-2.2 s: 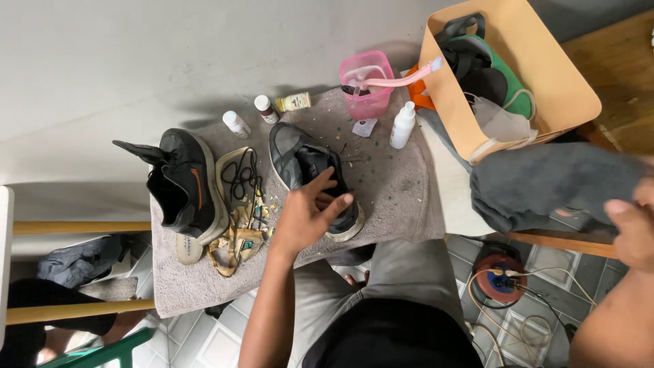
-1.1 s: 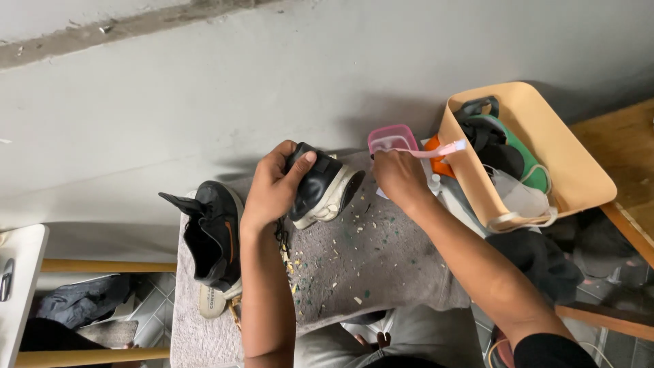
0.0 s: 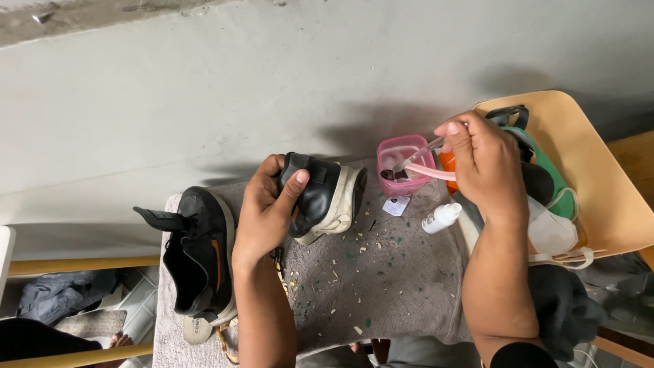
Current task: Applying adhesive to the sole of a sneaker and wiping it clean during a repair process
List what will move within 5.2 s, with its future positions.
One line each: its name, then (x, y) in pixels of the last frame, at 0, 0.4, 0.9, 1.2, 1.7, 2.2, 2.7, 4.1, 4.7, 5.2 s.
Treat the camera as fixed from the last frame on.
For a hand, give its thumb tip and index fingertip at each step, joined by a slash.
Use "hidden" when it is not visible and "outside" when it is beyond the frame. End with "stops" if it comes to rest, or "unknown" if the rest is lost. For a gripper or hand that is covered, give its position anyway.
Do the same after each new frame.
black sneaker with orange swoosh: (323, 198) (319, 191) (316, 194) (308, 190) (318, 194) (323, 196) (326, 199) (316, 196) (321, 192) (313, 185)
clear toothbrush: (429, 147) (434, 142) (455, 140) (444, 129) (459, 159) (402, 181) (370, 201) (376, 186) (392, 170) (393, 172)
left hand: (305, 171)/(306, 174) (320, 188)/(303, 161) (317, 175)/(293, 161) (322, 181)/(286, 156) (326, 181)/(301, 165) (330, 186)/(311, 168) (333, 188)/(316, 172) (319, 177)/(305, 162) (312, 165)/(295, 151) (296, 155)/(276, 148)
right hand: (453, 121)/(439, 133) (437, 132)/(449, 130) (470, 127)/(476, 126) (467, 117)/(459, 117) (519, 151)/(503, 149) (440, 169)/(417, 170) (380, 184)/(374, 191) (406, 168)/(388, 171) (431, 147)/(411, 152) (445, 153)/(423, 156)

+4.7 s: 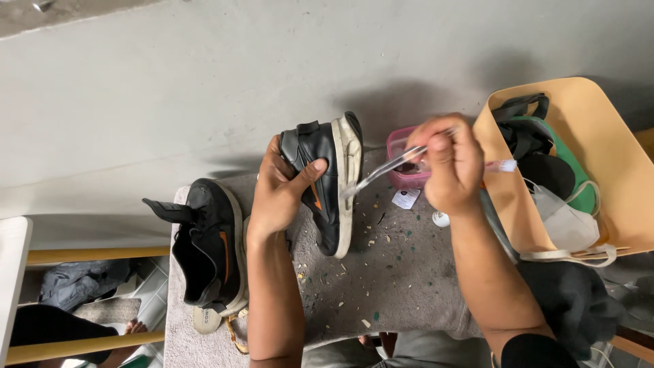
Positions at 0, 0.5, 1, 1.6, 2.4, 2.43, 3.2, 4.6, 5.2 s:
black sneaker with orange swoosh: (326, 184) (317, 177) (316, 177) (306, 169) (302, 169) (303, 168) (321, 210) (328, 216) (332, 217)
clear toothbrush: (399, 162) (400, 163) (401, 157) (454, 129) (442, 166) stops
white spray bottle: (440, 218) (440, 218) (440, 218) (440, 218) (447, 214) (448, 214) (376, 233) (375, 224) (386, 209)
left hand: (317, 156)/(300, 142) (300, 146)/(280, 139) (301, 147)/(280, 139) (289, 148)/(266, 139) (273, 142)/(256, 140) (272, 142)/(256, 139) (312, 165)/(305, 157) (326, 167)/(317, 164) (331, 170)/(313, 155)
right hand: (440, 137)/(419, 143) (455, 142)/(431, 146) (460, 139)/(438, 141) (476, 108)/(473, 115) (438, 221)/(467, 191) (439, 217)/(465, 194) (377, 232)/(369, 198) (372, 224)/(367, 199) (380, 210)/(378, 178)

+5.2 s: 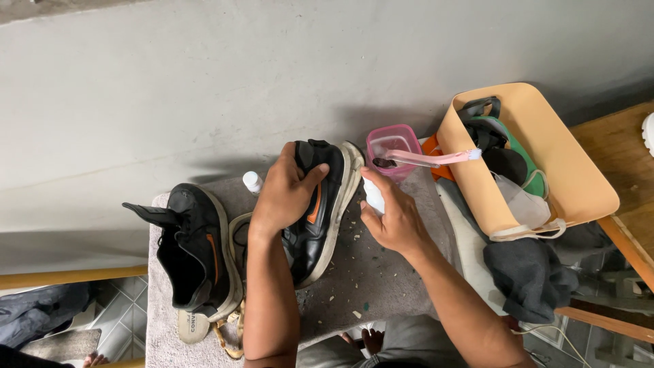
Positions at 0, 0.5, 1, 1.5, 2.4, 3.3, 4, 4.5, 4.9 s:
black sneaker with orange swoosh: (320, 211) (319, 210) (325, 194) (315, 172) (310, 181) (306, 182) (313, 184) (319, 196) (318, 197)
clear toothbrush: (418, 159) (418, 159) (418, 159) (418, 159) (408, 155) (422, 122) (416, 142) (409, 136) (367, 171)
white spray bottle: (374, 195) (381, 189) (447, 196) (427, 197) stops
left hand: (319, 165)/(299, 154) (321, 170)/(295, 152) (312, 159)/(304, 147) (296, 155)/(273, 142) (295, 155)/(272, 143) (296, 162)/(274, 145) (319, 168)/(297, 150) (321, 180)/(311, 156) (319, 172)/(308, 145)
right hand: (365, 201)/(363, 171) (371, 198)/(370, 166) (429, 195)/(459, 170) (420, 196)/(436, 175) (421, 162)/(426, 150) (437, 110)/(434, 104) (436, 126)/(440, 118) (433, 119)/(432, 114) (376, 157)/(373, 148)

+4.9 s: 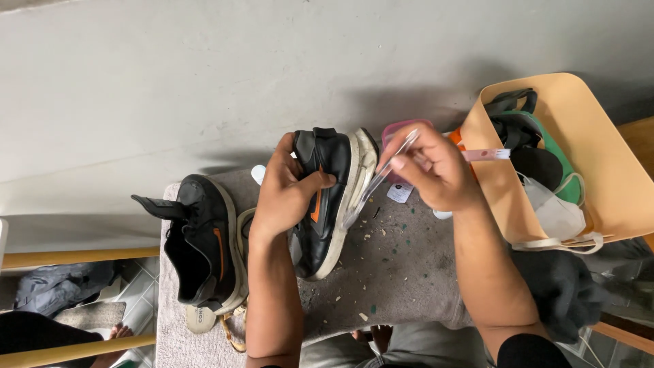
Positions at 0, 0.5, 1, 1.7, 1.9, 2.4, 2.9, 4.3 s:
black sneaker with orange swoosh: (328, 200) (326, 195) (322, 188) (316, 176) (313, 175) (310, 173) (301, 170) (315, 183)
clear toothbrush: (381, 177) (390, 167) (390, 167) (398, 157) (402, 151) (392, 160) (392, 161) (404, 168)
left hand: (329, 173)/(319, 144) (319, 168)/(307, 143) (311, 160)/(295, 139) (294, 149)/(274, 136) (289, 148)/(269, 136) (287, 147)/(266, 137) (275, 146)/(250, 137) (293, 156)/(272, 141)
right hand: (392, 162)/(389, 151) (401, 149)/(398, 137) (406, 146)/(402, 139) (418, 134)/(420, 129) (422, 131)/(424, 125) (411, 138)/(414, 132) (412, 140)/(412, 135) (421, 143)/(424, 140)

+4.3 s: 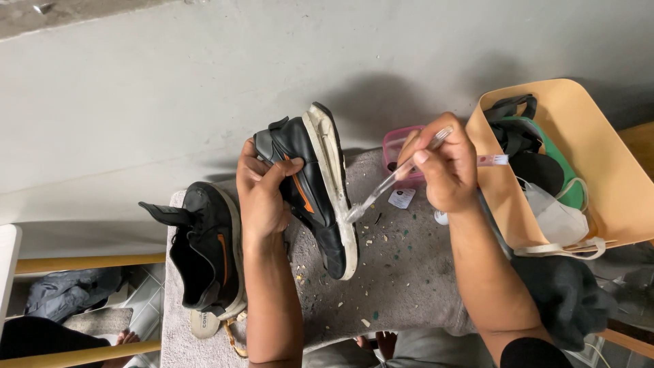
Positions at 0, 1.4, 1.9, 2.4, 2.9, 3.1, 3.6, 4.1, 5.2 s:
black sneaker with orange swoosh: (315, 189) (303, 179) (291, 172) (285, 167) (280, 165) (277, 166) (276, 166) (267, 166) (292, 177)
clear toothbrush: (400, 174) (379, 198) (394, 181) (404, 182) (402, 191) (410, 184) (416, 182) (414, 191) (405, 179)
left hand: (293, 163)/(273, 148) (285, 155)/(262, 144) (258, 154)/(240, 150) (238, 154)/(225, 154) (226, 154)/(211, 152) (222, 155)/(204, 157) (220, 155)/(203, 154) (206, 149)/(216, 148) (255, 159)/(234, 152)
right hand: (417, 149)/(420, 146) (385, 184)/(384, 180) (409, 165)/(411, 161) (422, 165)/(425, 162) (413, 177)/(417, 173) (427, 172)/(431, 167) (436, 169)/(443, 162) (430, 178)/(435, 173) (425, 167)/(431, 162)

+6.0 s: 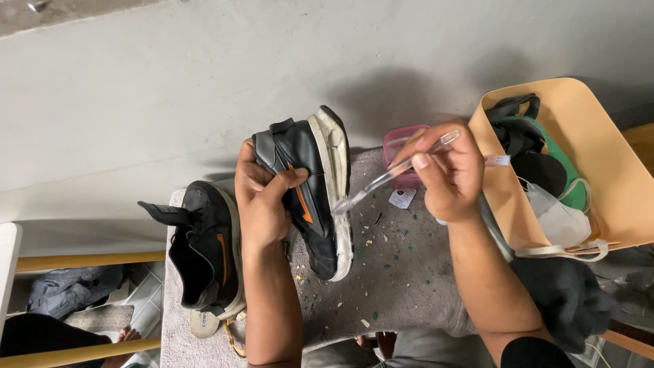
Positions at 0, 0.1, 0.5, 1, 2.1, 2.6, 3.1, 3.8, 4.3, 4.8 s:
black sneaker with orange swoosh: (313, 191) (312, 192) (316, 197) (316, 198) (317, 197) (317, 198) (317, 198) (322, 201) (310, 188) (295, 179)
clear toothbrush: (395, 172) (401, 172) (405, 160) (402, 160) (396, 173) (400, 172) (407, 161) (423, 145) (396, 165) (391, 185)
left hand: (303, 170)/(277, 148) (303, 171)/(277, 149) (307, 174)/(283, 150) (308, 173)/(285, 150) (309, 173)/(286, 150) (307, 174)/(285, 150) (307, 175)/(286, 150) (317, 182)/(298, 152) (291, 167)/(264, 148) (268, 162)/(241, 149)
right hand: (417, 158)/(420, 149) (423, 157)/(425, 152) (430, 148)/(432, 141) (429, 147)/(431, 139) (414, 156)/(419, 149) (421, 155)/(426, 149) (432, 147)/(438, 141) (461, 132)/(467, 126) (423, 146)/(426, 141) (404, 165)/(409, 159)

